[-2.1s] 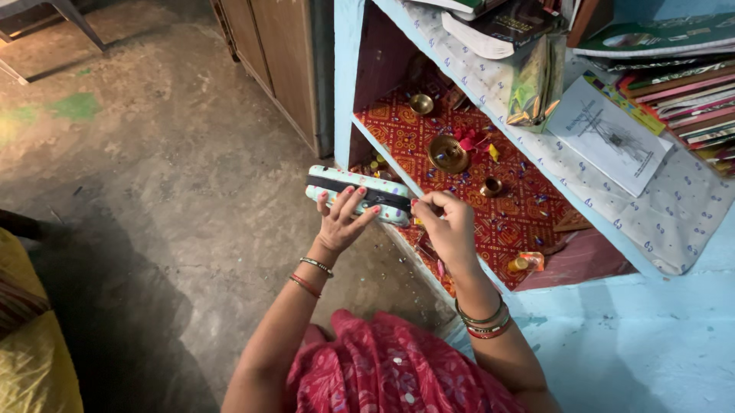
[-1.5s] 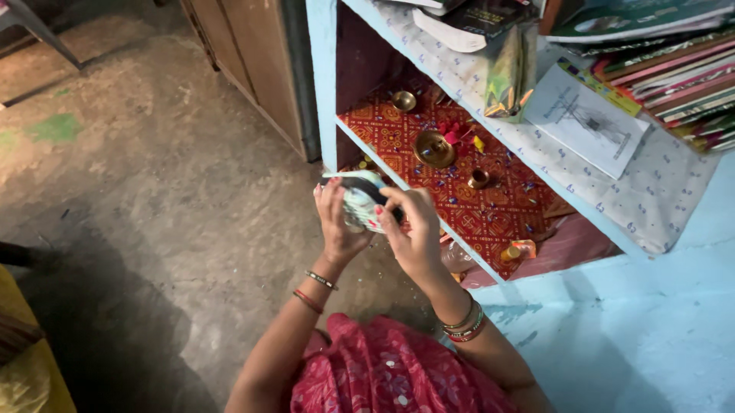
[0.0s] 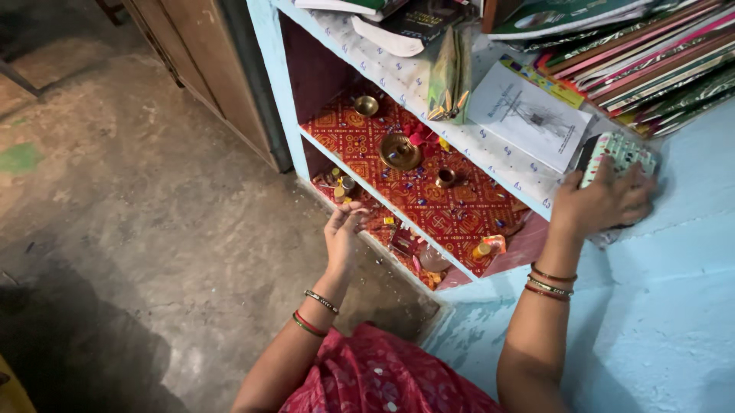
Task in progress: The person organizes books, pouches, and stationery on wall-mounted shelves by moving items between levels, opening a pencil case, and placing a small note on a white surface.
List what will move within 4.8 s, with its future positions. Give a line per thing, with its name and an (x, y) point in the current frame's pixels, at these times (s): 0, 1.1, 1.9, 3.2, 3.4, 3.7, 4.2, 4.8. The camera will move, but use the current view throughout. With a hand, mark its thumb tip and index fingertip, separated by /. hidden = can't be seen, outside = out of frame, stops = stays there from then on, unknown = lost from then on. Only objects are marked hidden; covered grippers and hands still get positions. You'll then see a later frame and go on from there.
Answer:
yellow-green and white booklets: (531, 114) (548, 93) (540, 87) (558, 14) (580, 17) (568, 27) (572, 23) outside
left hand: (356, 213)/(358, 206) (374, 200)/(375, 194) (375, 201)/(377, 194) (525, 129)/(511, 86) (535, 129)/(507, 73) (533, 130)/(508, 75) (532, 132)/(506, 77) (528, 131)/(505, 85)
right hand: (580, 182)/(599, 163) (528, 122)/(524, 89) (499, 107)/(508, 90) (541, 63)/(556, 32) (570, 51)/(640, 42) (538, 64)/(549, 53) (546, 68)/(548, 71) (557, 21)/(555, 29)

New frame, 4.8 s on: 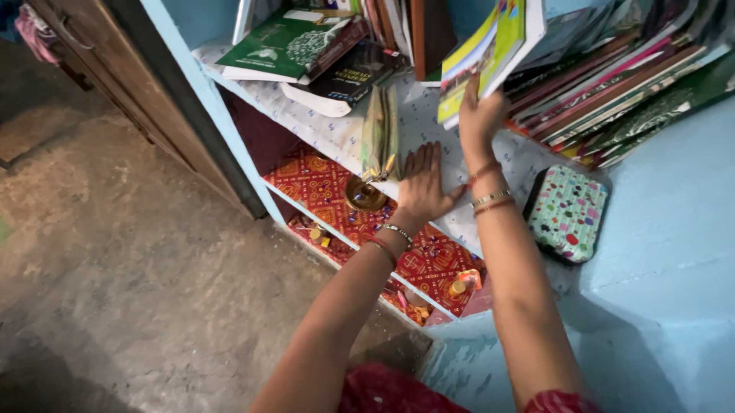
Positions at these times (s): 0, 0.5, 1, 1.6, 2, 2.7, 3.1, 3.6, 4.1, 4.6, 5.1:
yellow-green and white booklets: (491, 57) (498, 44) (496, 53) (493, 48) (496, 37) (482, 48) (501, 44) (496, 41) (456, 134) (473, 151) (479, 155)
shiny gold translucent pouch: (380, 133) (380, 133) (380, 133) (380, 133) (380, 133) (380, 133) (380, 133) (380, 133) (380, 133) (380, 133) (399, 125)
bunch of green notebooks: (568, 37) (568, 37) (568, 37) (556, 33) (558, 1) (507, 48) stops
left hand: (461, 188)/(431, 142) (460, 186)/(436, 139) (459, 185)/(436, 145) (456, 184)/(438, 147) (453, 184)/(439, 150) (450, 185)/(440, 154) (451, 185)/(441, 157) (451, 186)/(442, 156) (458, 191)/(446, 174) (413, 191)/(391, 167) (396, 156)/(385, 132)
right hand: (472, 77)/(474, 83) (476, 56)/(481, 54) (495, 67)/(495, 81) (495, 29)/(553, 38) (522, 28)/(574, 10) (527, 45)/outside (444, 77)/(444, 64) (449, 79)/(450, 68) (402, 123)/(402, 126) (414, 138)/(429, 127) (434, 142)/(433, 132)

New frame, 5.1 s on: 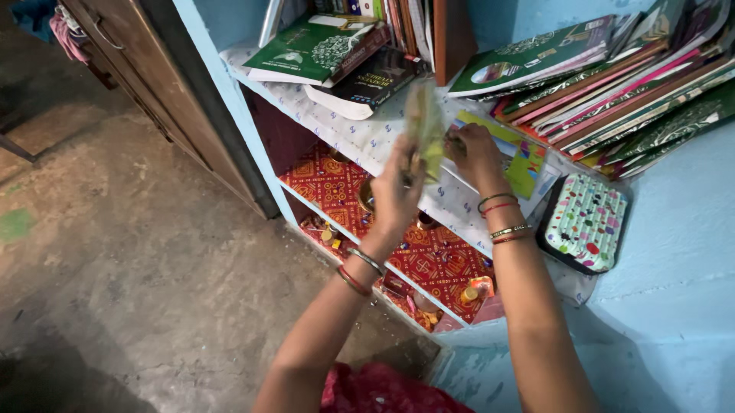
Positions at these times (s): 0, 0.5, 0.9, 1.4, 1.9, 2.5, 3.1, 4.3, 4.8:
shiny gold translucent pouch: (424, 128) (637, 211) (644, 214) stops
bunch of green notebooks: (533, 57) (533, 57) (533, 57) (533, 57) (536, 57) (534, 62) (540, 57) (600, 34) (595, 42)
left hand: (422, 159)/(413, 135) (629, 264)/(650, 236) (579, 219)/(575, 163) (478, 150)/(472, 128) (501, 105)/(498, 64) (505, 82)/(507, 74) (509, 88)/(512, 73) (540, 90)/(531, 71) (529, 79)/(533, 70)
right hand: (456, 147)/(455, 137) (451, 148)/(453, 140) (482, 126)/(484, 122) (521, 106)/(548, 89) (527, 103)/(555, 81) (518, 101)/(559, 86) (519, 93)/(557, 69) (541, 88)/(579, 58) (532, 93)/(583, 53)

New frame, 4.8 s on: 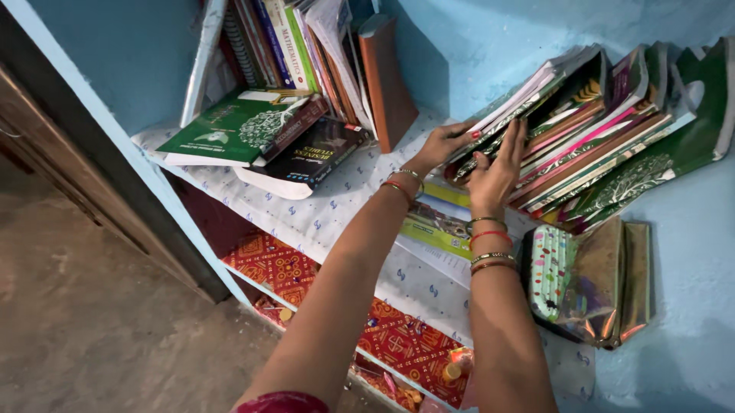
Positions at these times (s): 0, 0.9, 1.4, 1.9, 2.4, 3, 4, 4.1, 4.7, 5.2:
yellow-green and white booklets: (450, 227) (450, 227) (450, 227) (450, 227) (450, 227) (450, 227) (436, 236) (434, 235) (445, 255) (444, 232)
bunch of green notebooks: (526, 103) (521, 108) (523, 100) (529, 98) (520, 105) (509, 102) (496, 111) stops
left hand: (473, 135)/(475, 125) (451, 181)/(463, 137) (461, 159)/(472, 128) (472, 169)/(461, 134) (453, 160)/(442, 130) (431, 170)/(428, 161) (378, 231)/(378, 212) (383, 237)/(381, 214) (380, 235)/(375, 209) (380, 235)/(365, 196)
right hand: (476, 154)/(516, 117) (488, 145)/(492, 143) (495, 144)/(497, 151) (456, 150)/(453, 137) (463, 150)/(454, 137) (464, 161)/(451, 150) (427, 196)/(443, 180) (432, 195)/(446, 181) (390, 212)/(399, 204) (378, 167)/(395, 136)

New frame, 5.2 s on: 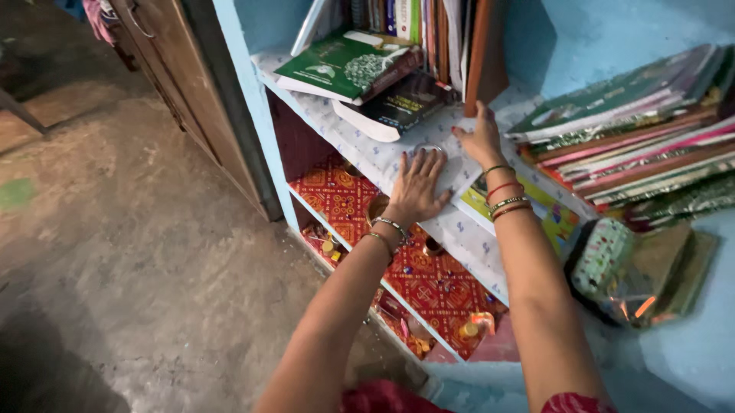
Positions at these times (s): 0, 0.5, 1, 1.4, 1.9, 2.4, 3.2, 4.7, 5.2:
green notebook with white tree: (342, 65) (342, 65) (342, 65) (342, 65) (342, 65) (342, 65) (342, 65) (331, 56) (360, 10)
brown hardcover book: (487, 55) (489, 33) (516, 42) (494, 27) (497, 23) (496, 20) (493, 24) (478, 43) (478, 43)
left hand: (449, 192)/(442, 152) (446, 184)/(438, 146) (445, 183)/(440, 147) (447, 183)/(441, 151) (457, 130)/(462, 101) (465, 16)/outside (423, 141)/(418, 98) (401, 138)/(398, 114) (400, 137)/(400, 113)
right hand: (456, 128)/(481, 100) (464, 80)/(483, 76) (491, 80)/(494, 84) (472, 71)/(492, 54) (469, 86)/(495, 58) (466, 90)/(493, 62) (457, 87)/(494, 57) (365, 85)/(345, 56) outside/(435, 12)

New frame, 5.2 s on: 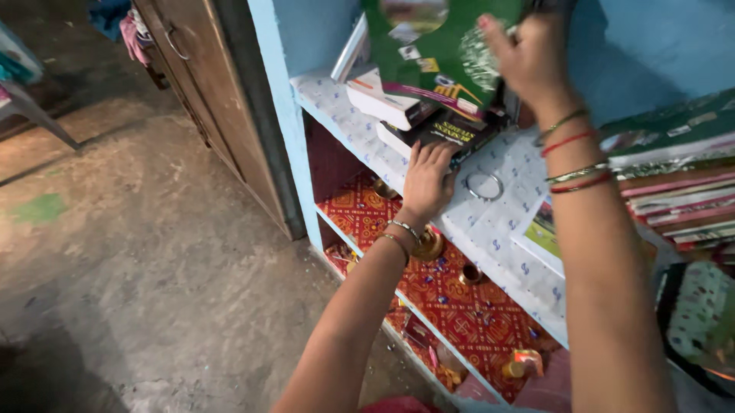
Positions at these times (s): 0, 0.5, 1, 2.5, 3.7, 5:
green notebook with white tree: (442, 46) (649, 105) (688, 118) outside stops
black Business Studies book: (446, 132) (446, 132) (446, 132) (459, 142) (655, 113) (663, 122)
left hand: (456, 172)/(458, 147) (458, 173)/(458, 150) (457, 175)/(457, 152) (475, 168)/(484, 149) (471, 202)/(459, 166) (505, 152)/(495, 141)
right hand: (484, 28)/(508, 43) (726, 51)/(734, 42) (717, 116)/outside (488, 161)/(494, 144) (596, 126)/(615, 130) (536, 179)/(524, 168)

